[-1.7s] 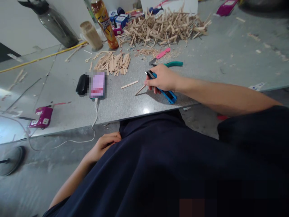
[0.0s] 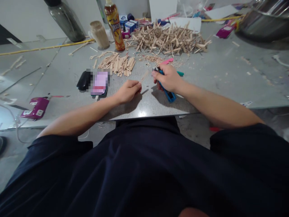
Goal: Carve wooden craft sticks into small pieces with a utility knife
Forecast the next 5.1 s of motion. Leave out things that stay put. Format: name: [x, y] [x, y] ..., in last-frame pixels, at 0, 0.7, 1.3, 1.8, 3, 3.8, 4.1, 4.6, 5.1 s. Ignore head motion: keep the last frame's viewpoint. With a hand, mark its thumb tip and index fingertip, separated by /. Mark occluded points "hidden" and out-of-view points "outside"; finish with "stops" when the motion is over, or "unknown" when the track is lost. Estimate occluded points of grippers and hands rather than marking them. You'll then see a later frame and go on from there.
blue and black utility knife: [165, 86] [158, 84] [156, 87] [161, 97] [163, 101] stops
wooden craft stick: [143, 80] [142, 79] [143, 81] [144, 80] [144, 83] [145, 85] stops
left hand: [141, 85]/[138, 92] [142, 83]/[140, 90] [143, 85]/[140, 92] [147, 84]/[141, 93] [150, 89]/[145, 98] [151, 93]/[144, 99] stops
right hand: [146, 73]/[155, 76] [143, 87]/[150, 86] [143, 85]/[147, 89] [144, 80]/[147, 91] [141, 87]/[148, 92] [141, 89]/[148, 95] [144, 89]/[148, 94] [141, 88]/[148, 94] [147, 90]/[148, 95]

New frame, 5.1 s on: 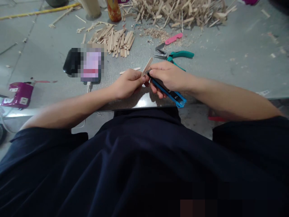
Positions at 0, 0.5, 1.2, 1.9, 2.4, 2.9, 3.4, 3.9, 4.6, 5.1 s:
left hand: [153, 78]/[145, 87] [149, 82]/[143, 90] [148, 84]/[143, 92] [155, 82]/[145, 88] [155, 79]/[145, 85] [150, 81]/[144, 88] [153, 86]/[144, 90] unknown
right hand: [148, 75]/[149, 81] [150, 79]/[147, 84] [143, 78]/[147, 85] [145, 73]/[149, 83] [149, 74]/[148, 81] [145, 77]/[147, 83] [145, 75]/[148, 84] [146, 71]/[148, 79] [149, 78]/[146, 83] [146, 69]/[149, 79]

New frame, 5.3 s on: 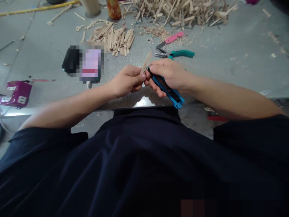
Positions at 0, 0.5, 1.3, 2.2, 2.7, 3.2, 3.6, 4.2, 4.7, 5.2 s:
blue and black utility knife: [166, 87] [165, 89] [166, 89] [165, 86] [164, 89] [165, 94] [166, 95] [166, 92] [165, 92] [165, 95]
wooden craft stick: [145, 64] [145, 67] [146, 67] [145, 64] [145, 66] [146, 70] [146, 72] [147, 69] [146, 68] [146, 72]
left hand: [153, 74]/[144, 84] [148, 78]/[145, 86] [152, 77]/[146, 86] [154, 73]/[146, 84] [155, 75]/[146, 84] [150, 82]/[145, 89] [152, 87]/[145, 92] [156, 83]/[146, 89] [152, 78]/[145, 88] [153, 86]/[147, 93]
right hand: [147, 70]/[148, 78] [146, 71]/[148, 80] [140, 64]/[154, 81] [146, 72]/[149, 81] [144, 72]/[150, 81] [145, 78]/[150, 86] [145, 80]/[150, 87] [145, 75]/[151, 82] [143, 75]/[149, 83] [142, 79]/[150, 86]

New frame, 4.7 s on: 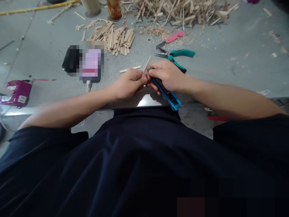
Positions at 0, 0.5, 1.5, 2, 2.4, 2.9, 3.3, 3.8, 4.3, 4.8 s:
blue and black utility knife: [165, 92] [165, 95] [165, 94] [168, 89] [167, 76] [164, 61] [162, 76] stops
wooden craft stick: [146, 68] [146, 72] [147, 68] [147, 65] [144, 67] [142, 74] [142, 76] stops
left hand: [152, 78]/[145, 88] [153, 86]/[147, 93] unknown
right hand: [143, 75]/[149, 82] [142, 79]/[150, 86] [144, 77]/[151, 84] [142, 71]/[151, 79] [154, 63]/[158, 66] [150, 63]/[152, 65] [149, 76]/[152, 75] [149, 77]/[152, 77] [149, 76]/[152, 79] [150, 76]/[157, 81]

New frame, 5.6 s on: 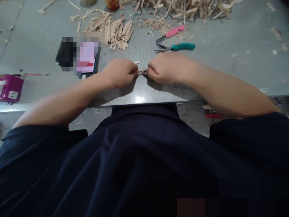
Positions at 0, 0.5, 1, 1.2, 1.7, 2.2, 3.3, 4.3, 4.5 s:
wooden craft stick: [141, 72] [140, 71] [140, 72] [140, 72] [141, 72] [141, 71] [141, 71] [142, 67] [141, 66]
left hand: [136, 74]/[136, 79] [138, 72]/[135, 79] [138, 72]/[134, 78] [139, 72]/[135, 78] [135, 75]/[134, 79] [135, 76]/[134, 81] [137, 72]/[134, 79] [141, 72]/[140, 77] [142, 70]/[141, 74]
right hand: [142, 73]/[149, 78] [146, 71]/[149, 73] [145, 73]/[148, 72] [145, 73]/[148, 72] [144, 73]/[147, 71] [143, 74]/[145, 72] [144, 73]/[146, 70] [144, 71]/[147, 66] [144, 69]/[144, 63]

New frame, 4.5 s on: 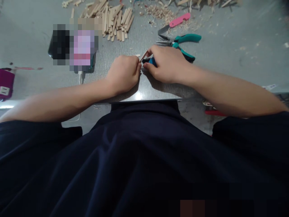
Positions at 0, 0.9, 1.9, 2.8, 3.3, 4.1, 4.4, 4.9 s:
blue and black utility knife: [158, 63] [159, 63] [160, 62] [164, 58] [160, 63] stops
left hand: [143, 64]/[142, 69] [138, 64]/[135, 71] [141, 62]/[138, 67] [138, 58]/[136, 67] [140, 60]/[138, 70] [144, 65]/[140, 68] stops
right hand: [144, 63]/[144, 56] [143, 66]/[139, 69] [143, 63]/[145, 58] [148, 62]/[157, 67] [148, 65]/[155, 70] [146, 67]/[155, 72] [147, 68]/[159, 67] [145, 68]/[158, 66]

